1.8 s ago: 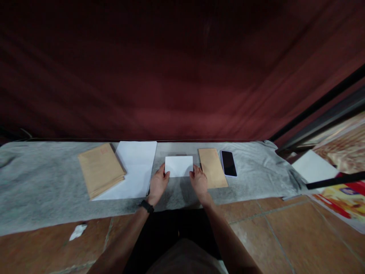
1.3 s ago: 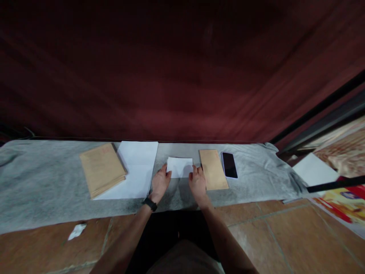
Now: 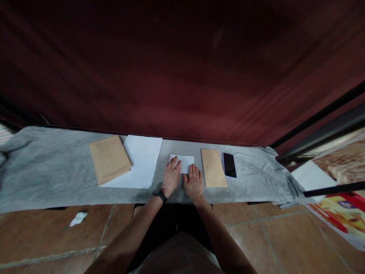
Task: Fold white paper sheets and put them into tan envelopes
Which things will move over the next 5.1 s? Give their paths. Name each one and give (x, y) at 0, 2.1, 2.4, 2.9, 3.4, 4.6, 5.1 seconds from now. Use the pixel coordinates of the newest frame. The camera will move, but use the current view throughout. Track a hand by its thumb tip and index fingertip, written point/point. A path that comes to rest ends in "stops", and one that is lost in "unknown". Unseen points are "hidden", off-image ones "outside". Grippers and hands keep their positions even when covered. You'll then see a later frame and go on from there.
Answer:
right hand: (186, 176)/(191, 166) (190, 167)/(190, 169) (194, 165)/(194, 161) (186, 173)/(188, 165) (188, 173)/(188, 164) stops

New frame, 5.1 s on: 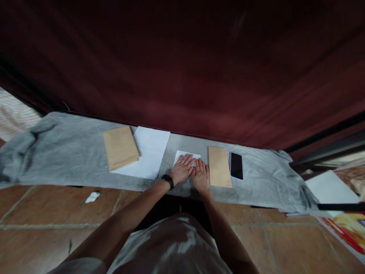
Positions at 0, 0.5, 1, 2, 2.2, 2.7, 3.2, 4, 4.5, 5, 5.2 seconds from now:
left hand: (192, 168)/(195, 160) (188, 169)/(190, 160) (187, 170)/(189, 160) (183, 164)/(178, 153) (183, 164)/(178, 153) (177, 162)/(172, 151) (173, 179)/(179, 177) (176, 168)/(175, 170) (177, 162)/(174, 162) (178, 159)/(175, 160) (178, 159)/(175, 159)
right hand: (194, 169)/(196, 160) (195, 170)/(196, 160) (195, 170)/(196, 160) (195, 165)/(199, 157) (197, 166)/(198, 157) (199, 172)/(195, 166) (198, 185)/(191, 179) (199, 173)/(199, 171) (198, 166)/(201, 162) (197, 162)/(198, 157) (189, 165)/(191, 157)

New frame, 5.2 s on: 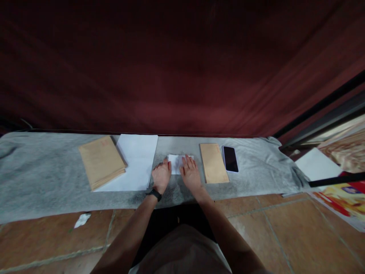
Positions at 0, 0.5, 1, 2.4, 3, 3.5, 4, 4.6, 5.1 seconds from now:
folded white paper sheet: (180, 164) (180, 164) (180, 163) (179, 165) (186, 158) (180, 166) stops
left hand: (170, 163)/(166, 164) (168, 163)/(166, 163) (181, 170)/(179, 159) unknown
right hand: (182, 168)/(183, 159) (180, 170)/(183, 160) (183, 170)/(183, 160) (178, 176)/(182, 165) (188, 164)/(183, 162) (193, 170)/(194, 168) (193, 172)/(192, 165) (180, 171)/(182, 163) (183, 171)/(188, 160)

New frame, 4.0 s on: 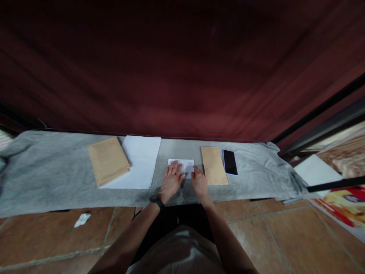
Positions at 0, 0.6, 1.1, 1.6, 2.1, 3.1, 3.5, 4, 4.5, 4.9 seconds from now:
left hand: (182, 175)/(182, 166) (177, 174)/(177, 164) (177, 173)/(176, 162) (178, 177)/(177, 166) (182, 175)/(181, 164) (177, 172)/(173, 162) (176, 173)/(171, 163) (174, 181)/(175, 170) (174, 185)/(175, 173) (174, 185)/(173, 172)
right hand: (194, 173)/(193, 167) (181, 172)/(183, 164) (184, 172)/(189, 162) (185, 174)/(186, 165) (186, 178)/(189, 168) (185, 171)/(188, 162) (185, 171)/(190, 161) stops

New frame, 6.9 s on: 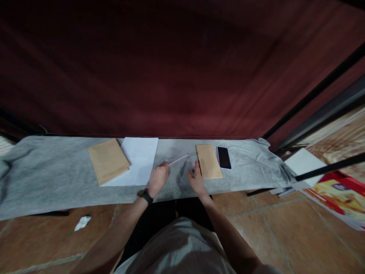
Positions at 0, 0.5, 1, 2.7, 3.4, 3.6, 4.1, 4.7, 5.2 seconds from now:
folded white paper sheet: (177, 160) (176, 167) (176, 166) (175, 167) (175, 167) (175, 167) (176, 167) (178, 168) (179, 170)
left hand: (167, 168)/(169, 168) (172, 171)/(170, 170) (168, 163)/(165, 153) (181, 192)/(180, 178) (175, 185)/(175, 174) (172, 178)/(171, 169) (172, 171)/(170, 166) (173, 171)/(172, 169) (170, 166)/(167, 170)
right hand: (189, 171)/(195, 161) (183, 173)/(185, 174) (185, 174)/(184, 176) (185, 175)/(184, 179) (181, 183)/(180, 174) (181, 183)/(181, 173) (182, 183)/(181, 173) (187, 174)/(186, 177) (191, 173)/(192, 173)

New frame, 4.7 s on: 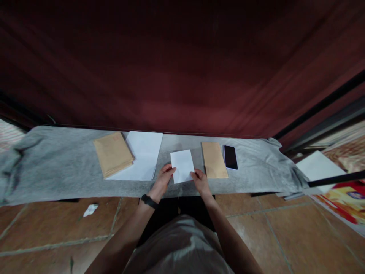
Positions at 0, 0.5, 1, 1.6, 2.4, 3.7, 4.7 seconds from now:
folded white paper sheet: (182, 166) (183, 168) (192, 166) (192, 166) (182, 167) stops
left hand: (177, 169)/(176, 167) (174, 163)/(170, 167) (178, 168)/(183, 161) (178, 173)/(185, 166) (172, 172)/(171, 167) (178, 171)/(177, 161) (182, 186)/(181, 171)
right hand: (191, 173)/(190, 175) (195, 172)/(196, 171) (197, 172)/(197, 170) (197, 171)/(197, 168) (192, 170)/(193, 165) (185, 171)/(190, 161) (187, 172)/(192, 162)

